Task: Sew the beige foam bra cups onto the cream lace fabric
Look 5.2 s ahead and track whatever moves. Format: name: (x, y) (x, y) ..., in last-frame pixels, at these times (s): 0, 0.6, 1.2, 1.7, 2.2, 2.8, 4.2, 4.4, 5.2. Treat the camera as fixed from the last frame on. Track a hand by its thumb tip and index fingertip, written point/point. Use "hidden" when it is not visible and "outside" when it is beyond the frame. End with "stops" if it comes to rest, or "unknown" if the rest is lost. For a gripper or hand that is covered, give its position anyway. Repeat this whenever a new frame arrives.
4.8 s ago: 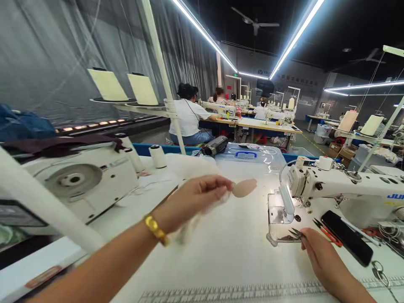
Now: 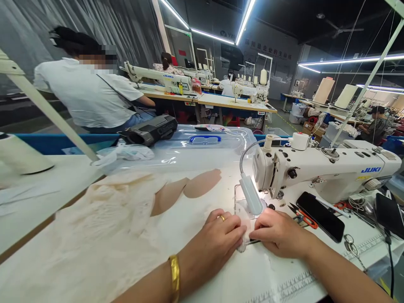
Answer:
cream lace piece: (244, 231) (251, 225) (251, 219) (244, 204) (219, 276) (220, 283) (230, 264) (242, 281) (255, 255)
beige foam bra cup: (244, 231) (251, 223) (251, 218) (242, 205) (228, 280) (237, 283) (239, 270) (245, 290) (255, 231)
left hand: (237, 233)/(244, 237) (245, 218)/(252, 223) (248, 212)/(250, 218) (233, 212)/(241, 214) unknown
right hand: (262, 234)/(254, 242) (265, 221)/(261, 226) (266, 217)/(261, 222) (261, 220)/(257, 223) (236, 293)/(246, 247) (258, 293)/(259, 248) outside/(257, 243) (255, 292)/(253, 258) (269, 216)/(264, 226)

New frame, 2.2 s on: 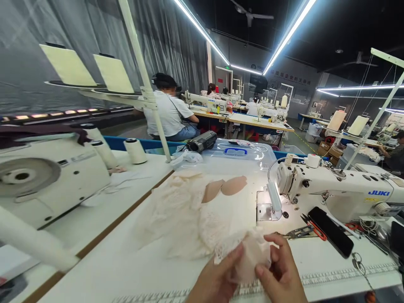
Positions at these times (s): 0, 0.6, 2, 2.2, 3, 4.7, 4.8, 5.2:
cream lace piece: (245, 252) (247, 255) (253, 247) (263, 254) (270, 249) (269, 228) (271, 229) (273, 224)
beige foam bra cup: (251, 257) (259, 257) (259, 252) (265, 259) (271, 230) (269, 218) stops
right hand: (257, 266)/(264, 238) (273, 270)/(274, 243) (268, 278)/(272, 239) (270, 270)/(270, 246) (283, 220)/(278, 228) unknown

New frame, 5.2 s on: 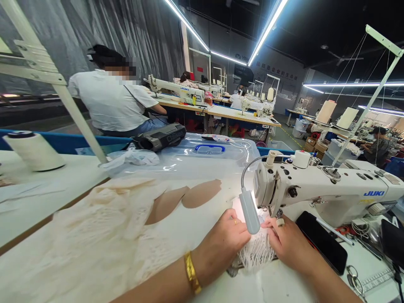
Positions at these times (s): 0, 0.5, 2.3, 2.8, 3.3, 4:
cream lace piece: (254, 244) (252, 241) (256, 236) (255, 236) (251, 231) (241, 217)
beige foam bra cup: (254, 236) (252, 237) (256, 238) (255, 238) (252, 233) (240, 215)
left hand: (243, 232)/(244, 245) (239, 255)/(244, 249) (236, 236)/(246, 242) unknown
right hand: (273, 230)/(263, 230) (269, 237)/(259, 231) (278, 226)/(268, 228) (276, 227)/(268, 227) (271, 245)/(268, 255) (269, 231)/(267, 236)

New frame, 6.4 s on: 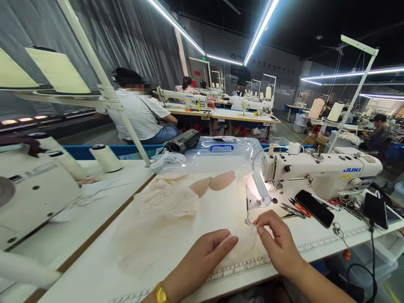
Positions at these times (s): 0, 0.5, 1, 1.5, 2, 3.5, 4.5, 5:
cream lace piece: (240, 246) (237, 243) (237, 245) (242, 260) (227, 200) (254, 212) (253, 194) (252, 210)
beige foam bra cup: (222, 181) (225, 179) (223, 188) (239, 255) (229, 201) (255, 206) (253, 191) (253, 206)
left hand: (243, 238)/(221, 257) (227, 186)/(225, 183) (225, 187)/(222, 189) (256, 243)/(259, 207) (217, 206)/(225, 209) (254, 209)/(252, 216) (256, 199)/(256, 204) unknown
right hand: (259, 228)/(258, 235) (253, 206)/(258, 213) (252, 207)/(253, 212) (253, 233)/(249, 236) (255, 212)/(246, 212) (268, 210)/(260, 215) (271, 211)/(266, 214) (258, 208)/(259, 204)

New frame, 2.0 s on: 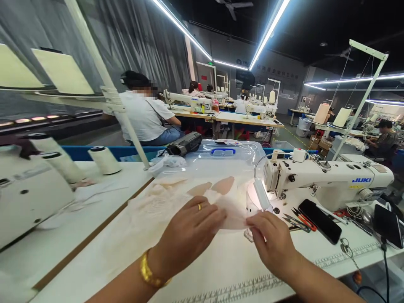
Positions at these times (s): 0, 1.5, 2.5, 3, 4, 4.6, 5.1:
cream lace piece: (226, 210) (255, 223) (254, 203) (253, 221) (240, 252) (247, 253) (256, 260)
beige foam bra cup: (229, 214) (257, 217) (255, 200) (254, 217) (242, 259) (249, 258) (258, 240)
left hand: (215, 217)/(223, 221) (255, 219)/(253, 228) (258, 208)/(257, 214) unknown
right hand: (256, 226)/(246, 225) (270, 221)/(262, 226) (273, 221)/(268, 225) (260, 219)/(261, 214) (254, 257)/(261, 225) (258, 253)/(263, 227) (265, 243)/(258, 238)

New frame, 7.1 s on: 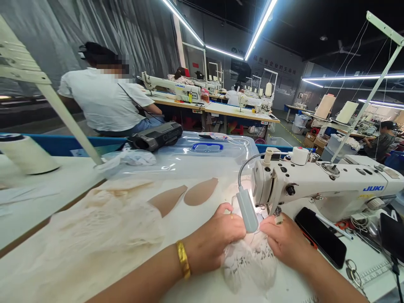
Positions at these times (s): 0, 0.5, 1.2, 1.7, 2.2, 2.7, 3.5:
cream lace piece: (251, 257) (250, 249) (252, 235) (250, 237) (247, 225) (248, 225) (250, 226)
beige foam bra cup: (250, 237) (250, 235) (252, 234) (250, 237) (247, 225) (248, 225) (249, 228)
right hand: (273, 233)/(262, 238) (275, 226)/(268, 231) (272, 228)/(267, 235) (262, 236)/(254, 242) (262, 230)/(260, 234) (270, 221)/(265, 224) (269, 222)/(266, 226)

